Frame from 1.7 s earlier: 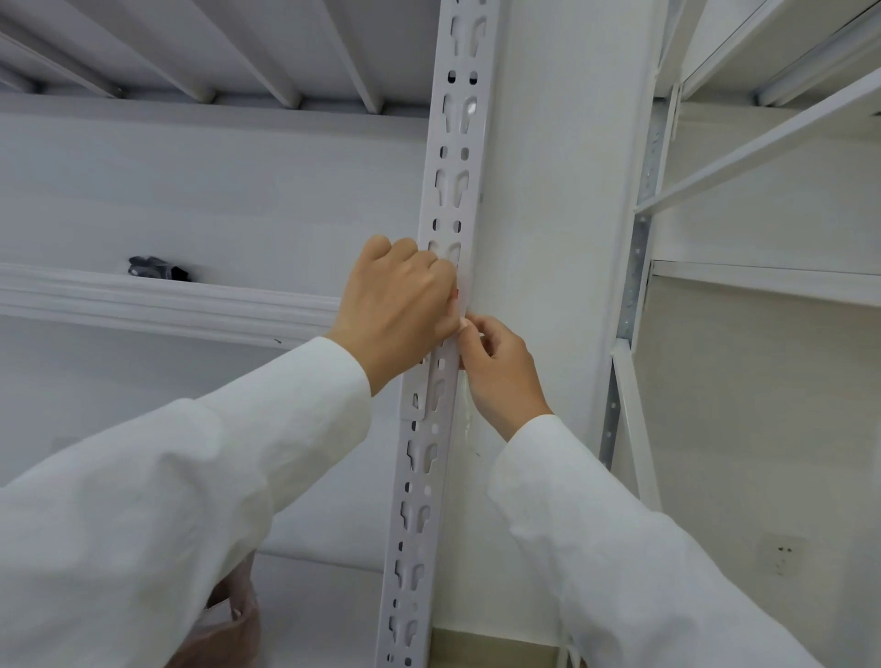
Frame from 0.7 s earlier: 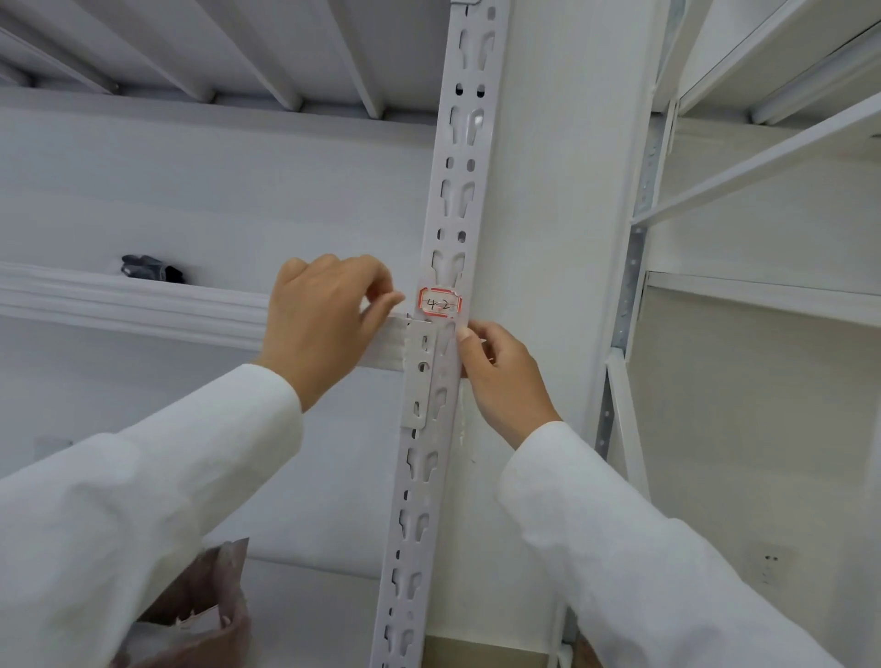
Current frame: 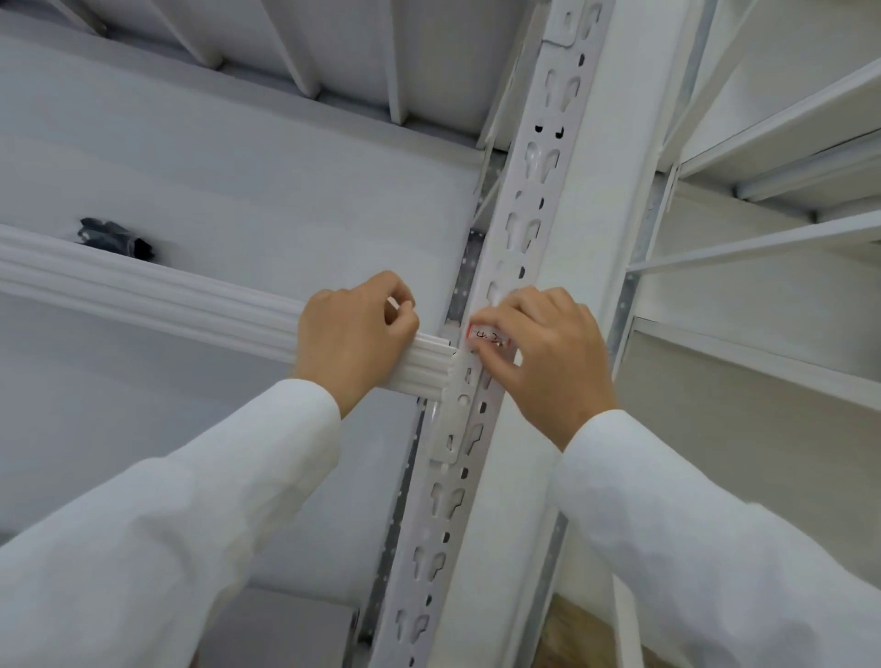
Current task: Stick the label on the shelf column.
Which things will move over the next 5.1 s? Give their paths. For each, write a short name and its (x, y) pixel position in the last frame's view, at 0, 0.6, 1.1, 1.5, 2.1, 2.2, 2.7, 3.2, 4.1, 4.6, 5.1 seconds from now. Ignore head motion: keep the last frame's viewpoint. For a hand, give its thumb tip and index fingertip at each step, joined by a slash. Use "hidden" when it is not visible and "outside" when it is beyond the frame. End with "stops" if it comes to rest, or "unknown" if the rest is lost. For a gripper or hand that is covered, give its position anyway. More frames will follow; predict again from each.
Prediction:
torn scraps of red-bordered white label: (487, 335) (492, 330) (497, 325) (483, 315) (421, 280) (421, 280) (417, 279) (418, 283) (423, 290) stops
left hand: (401, 295)/(403, 300) (393, 292)/(394, 308) (428, 294)/(424, 303) (487, 303)/(479, 323) (413, 271)/(417, 280) (412, 271)/(417, 280) (411, 278)/(420, 281) (411, 279)/(419, 281) (409, 286)/(419, 292) stops
right hand: (479, 328)/(479, 321) (488, 308)/(495, 323) (507, 313)/(502, 321) (489, 307)/(476, 310) (497, 324)/(496, 319) (491, 323)/(493, 324) (485, 320)/(490, 321) (492, 309)/(501, 324) (489, 318)/(493, 323) (479, 322)/(491, 333) (495, 323)/(495, 325)

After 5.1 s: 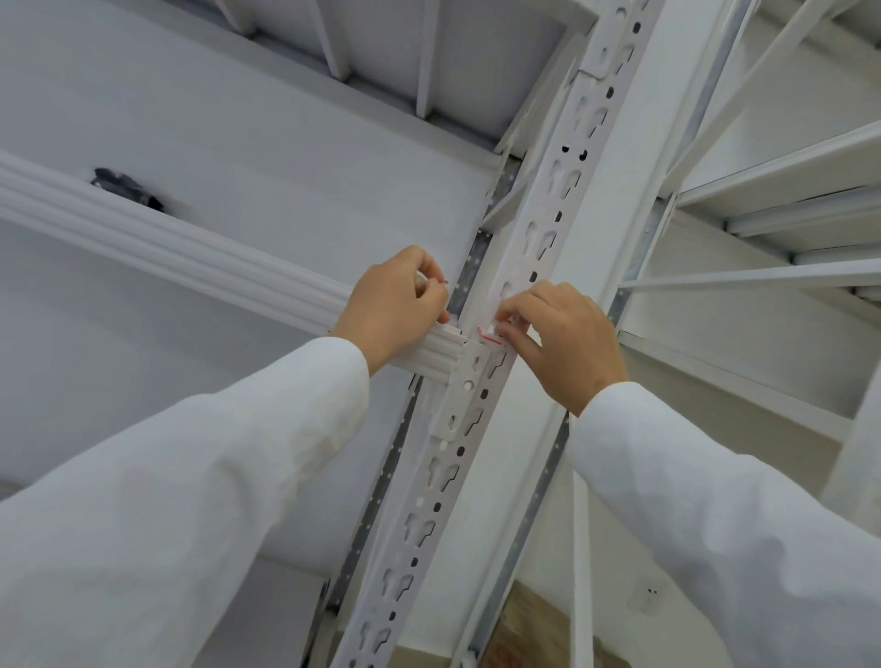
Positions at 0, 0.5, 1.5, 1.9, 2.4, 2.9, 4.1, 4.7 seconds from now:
torn scraps of red-bordered white label: (445, 282) (447, 286) (470, 289) (486, 318) (461, 320) hidden (487, 296) (460, 297)
left hand: (434, 279)/(443, 282) (437, 283)/(447, 287) (463, 291)/(474, 283) (488, 312)/(488, 314) (454, 296)/(456, 307) (457, 260)/(451, 277) (488, 295)/(477, 298) (463, 289)/(460, 299)
right hand: (505, 320)/(505, 322) (511, 302)/(515, 317) (491, 301)/(489, 314) (485, 308)/(476, 317) (519, 311)/(504, 308) (481, 332)/(490, 331) (493, 288)/(495, 300) (484, 279)/(475, 286)

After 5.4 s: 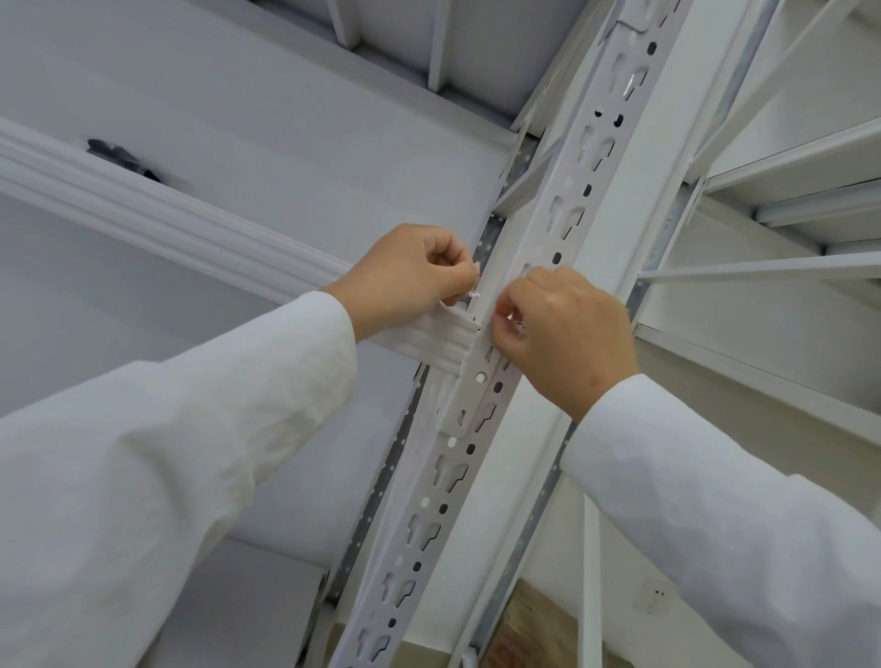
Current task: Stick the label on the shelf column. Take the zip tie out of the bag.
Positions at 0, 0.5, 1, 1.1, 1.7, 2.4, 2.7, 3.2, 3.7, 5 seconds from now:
torn scraps of red-bordered white label: (475, 284) (476, 288) (491, 290) (491, 291) (227, 401) (95, 551) (98, 549) (86, 552) (77, 554) hidden
left hand: (476, 269)/(474, 281) (477, 271)/(475, 283) (495, 287)/(500, 285) (497, 285)/(499, 287) (217, 397)/(218, 403) (76, 551)/(71, 566) (95, 545)/(82, 575) (84, 552)/(68, 579) (79, 553)/(89, 564) (69, 536)/(71, 556)
right hand: (507, 317)/(515, 325) (550, 278)/(551, 288) (494, 281)/(492, 286) (495, 278)/(493, 283) (301, 386)/(293, 386) (122, 557)/(112, 566) (97, 551)/(89, 567) (107, 535)/(98, 543) (84, 541)/(83, 550) (118, 546)/(108, 555)

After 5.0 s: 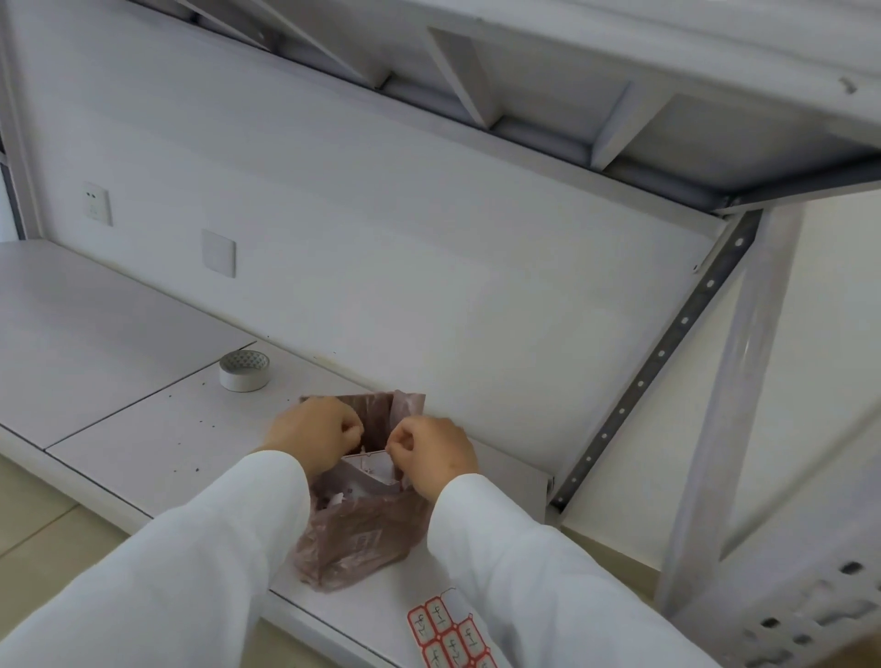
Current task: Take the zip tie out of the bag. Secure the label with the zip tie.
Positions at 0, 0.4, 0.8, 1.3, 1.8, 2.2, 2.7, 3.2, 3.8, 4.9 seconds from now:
left hand: (355, 423)/(358, 440) (456, 382)/(454, 398) outside outside outside outside outside outside outside outside
right hand: (396, 439)/(387, 444) (510, 377)/(495, 379) outside outside outside outside outside outside outside outside

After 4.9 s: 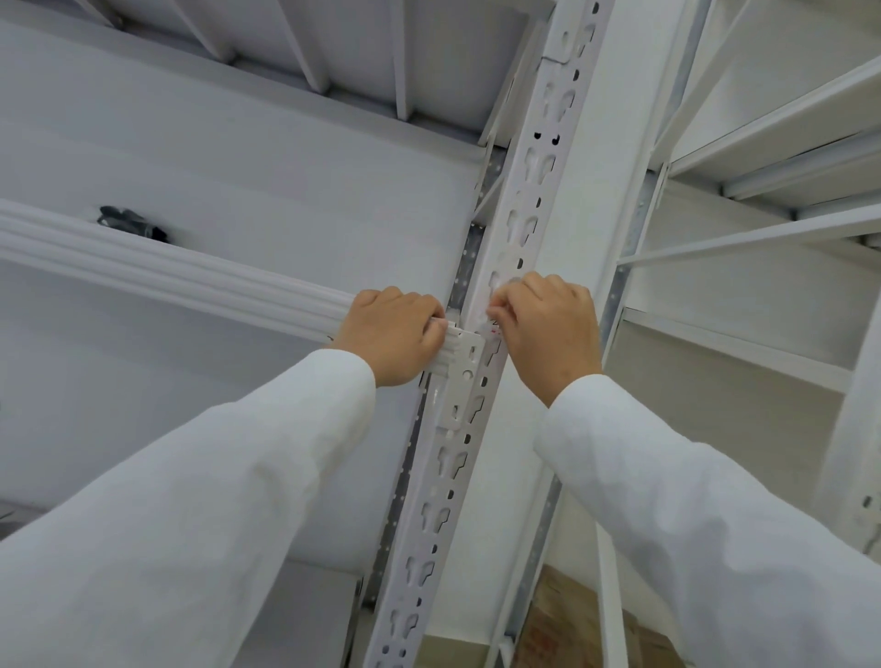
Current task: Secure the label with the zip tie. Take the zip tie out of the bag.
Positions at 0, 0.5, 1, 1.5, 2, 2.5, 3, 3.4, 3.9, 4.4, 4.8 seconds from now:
left hand: (438, 309)/(439, 315) (438, 309)/(439, 314) (451, 334)/(467, 320) (197, 443)/(213, 444) (147, 546)/(117, 575) (131, 574)/(108, 602) (90, 572)/(71, 607) (106, 575)/(87, 607) (116, 558)/(109, 582) (371, 365)/(356, 385) (471, 330)/(459, 310)
right hand: (502, 298)/(504, 312) (506, 341)/(510, 356) (456, 318)/(435, 326) (238, 448)/(217, 438) (147, 579)/(159, 578) (137, 571)/(144, 599) (146, 578)/(141, 578) (131, 571)/(136, 578) (192, 557)/(201, 560) (406, 382)/(398, 387) (499, 328)/(502, 311)

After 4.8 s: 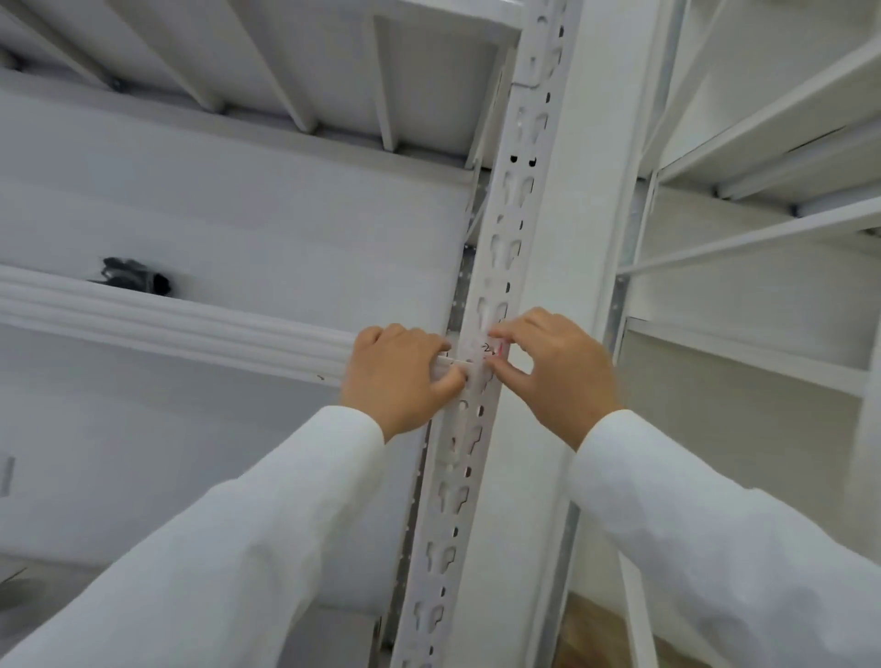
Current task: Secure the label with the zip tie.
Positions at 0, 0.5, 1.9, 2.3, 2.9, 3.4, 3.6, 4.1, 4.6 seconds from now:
right hand: (491, 352)/(493, 335) (487, 344)/(498, 346) (493, 332)/(510, 348) (494, 328)/(508, 335) (496, 330)/(506, 345) (503, 310)/(512, 330) (489, 329)/(496, 335) (496, 327)/(509, 351) (498, 329)/(509, 342)

